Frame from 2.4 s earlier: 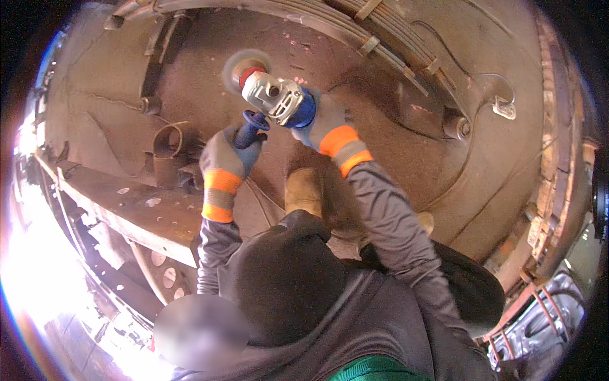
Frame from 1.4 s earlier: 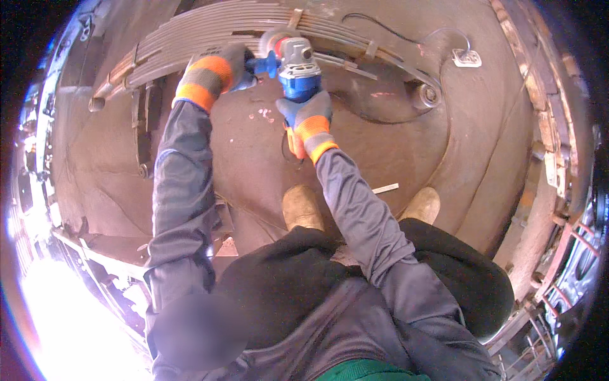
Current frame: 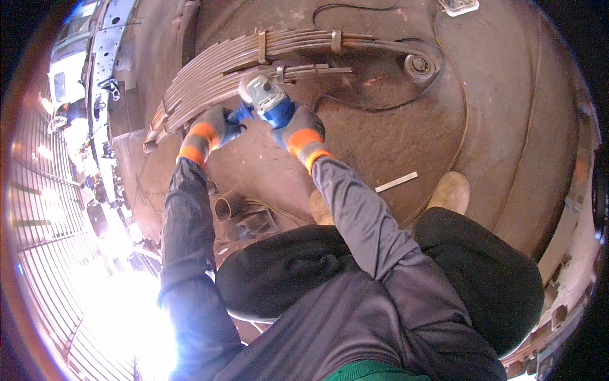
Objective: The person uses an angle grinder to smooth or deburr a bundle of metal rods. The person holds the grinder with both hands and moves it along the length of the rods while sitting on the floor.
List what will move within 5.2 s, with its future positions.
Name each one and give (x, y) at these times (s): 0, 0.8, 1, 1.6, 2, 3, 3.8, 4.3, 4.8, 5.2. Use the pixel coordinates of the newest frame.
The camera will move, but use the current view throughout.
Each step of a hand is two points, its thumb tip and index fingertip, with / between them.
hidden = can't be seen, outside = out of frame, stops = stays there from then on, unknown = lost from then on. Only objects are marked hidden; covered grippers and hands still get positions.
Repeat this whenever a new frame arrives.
blue and orange angle grinder: (270, 101) (281, 106) (272, 118) (303, 82) (330, 61) (388, 63) (371, 60) (372, 64) (361, 82) (312, 5)
left hand: (241, 132)/(233, 127) (235, 129)/(235, 123) (235, 145)/(233, 137) (258, 92)/(256, 88) (279, 70)/(274, 67) (353, 50)/(345, 42) (347, 46)/(336, 44) (346, 53)/(338, 48) (328, 59)/(322, 59) (54, 207)/(42, 161)
right hand: (273, 133)/(284, 117) (276, 134)/(286, 121) (269, 144)/(281, 129) (292, 106)/(307, 98) (312, 91)/(330, 84) (356, 91)/(367, 83) (335, 80)/(348, 72) (340, 84)/(348, 84) (346, 99)/(354, 92) (300, 59)/(314, 57)

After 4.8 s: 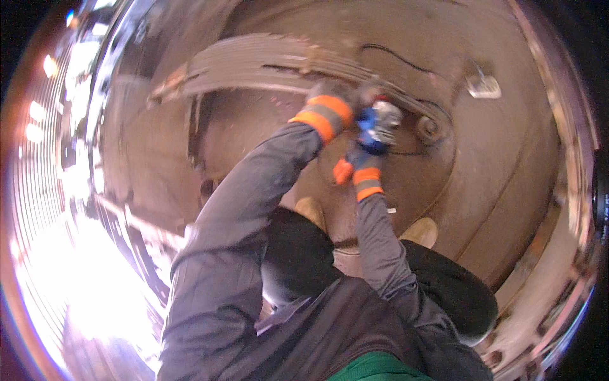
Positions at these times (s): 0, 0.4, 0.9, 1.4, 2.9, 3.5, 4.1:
blue and orange angle grinder: (377, 129) (385, 82) hidden hidden hidden hidden hidden
left hand: (362, 107)/(356, 102) (143, 190)/(138, 133) unknown
right hand: (357, 135)/(365, 131) (358, 117)/(365, 117) unknown

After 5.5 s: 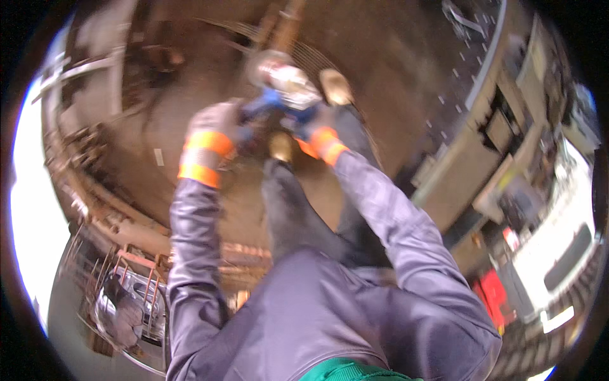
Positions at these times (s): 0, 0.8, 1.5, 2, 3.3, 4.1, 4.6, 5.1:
blue and orange angle grinder: (293, 95) (283, 84) (305, 79) (310, 23) (296, 40) (295, 46) (292, 52) (292, 52)
left hand: (250, 126)/(240, 109) (272, 108)/(267, 103) (304, 111)/(290, 104) (302, 54)/(286, 45) (285, 60)/(282, 57) (293, 66)/(288, 64) stops
right hand: (280, 121)/(290, 95) (294, 95)/(295, 80) (306, 101)/(300, 84) (304, 48)/(298, 34) (299, 52)/(300, 42) stops

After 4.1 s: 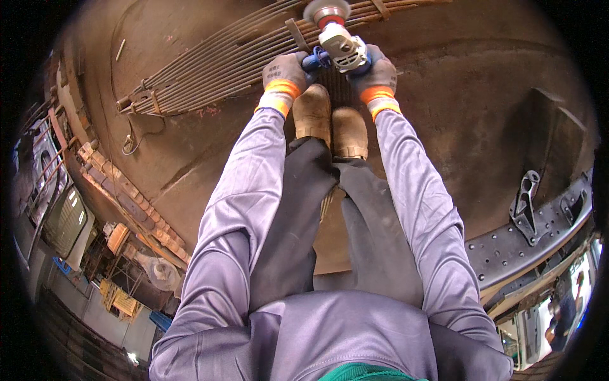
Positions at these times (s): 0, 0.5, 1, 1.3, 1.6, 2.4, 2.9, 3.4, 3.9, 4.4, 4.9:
blue and orange angle grinder: (344, 50) (331, 54) (331, 54) (346, 44) (339, 45) (328, 42) (349, 53) (357, 38) (329, 45) (371, 47) (359, 49)
left hand: (311, 73)/(308, 65) (312, 77)/(306, 68) (308, 80)/(305, 70) (311, 69)/(310, 59) (306, 73)/(306, 58) (303, 68)/(303, 55) (319, 78)/(317, 64) (318, 62)/(319, 51) (303, 72)/(303, 60) (332, 67)/(332, 56) (322, 71)/(322, 58)
right hand: (346, 64)/(358, 52) (342, 66)/(350, 48) (342, 66)/(350, 51) (346, 60)/(360, 45) (349, 59)/(357, 46) (347, 55)/(351, 41) (355, 64)/(365, 49) (356, 55)/(370, 42) (340, 58)/(349, 41) (377, 47)/(380, 41) (360, 60)/(371, 49)

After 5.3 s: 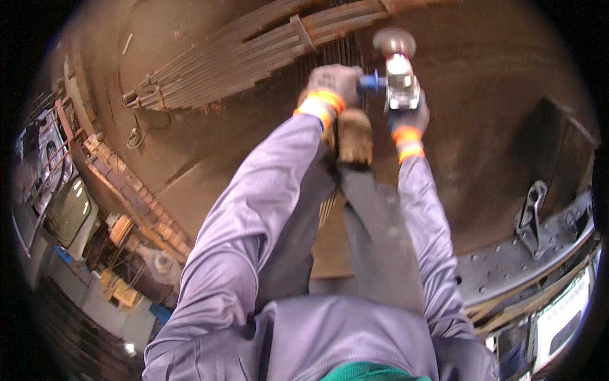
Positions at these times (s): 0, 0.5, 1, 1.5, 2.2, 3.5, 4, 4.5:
blue and orange angle grinder: (401, 86) (362, 38) (318, 30) (394, 40) hidden (284, 37) (343, 62) (335, 63)
left hand: (351, 83)/(354, 79) (306, 66)/(305, 56) (250, 69)/(245, 55) (340, 62)/(326, 61) unknown
right hand: (392, 90)/(393, 83) (356, 65)/(374, 44) (317, 80)/(336, 49) (386, 91)/(398, 65) (166, 15)/outside (242, 49)/(265, 35) (286, 65)/(294, 56) (283, 64)/(298, 55)

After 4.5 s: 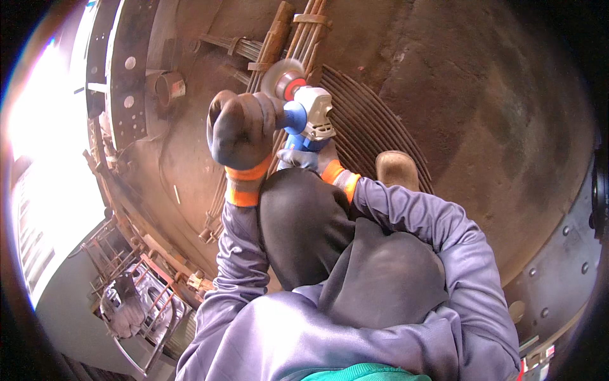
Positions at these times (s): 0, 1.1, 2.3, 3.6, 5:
blue and orange angle grinder: (309, 119) (338, 88) (352, 77) (341, 128) (310, 80)
left hand: (225, 103)/(237, 124) (262, 46)/(269, 71) (268, 31)/(281, 64) (304, 99)/(297, 116) (216, 55)/(230, 82)
right hand: (278, 156)/(287, 135) (298, 128)/(309, 109) (308, 117)/(316, 100) (306, 157)/(316, 148) (281, 122)/(294, 106)

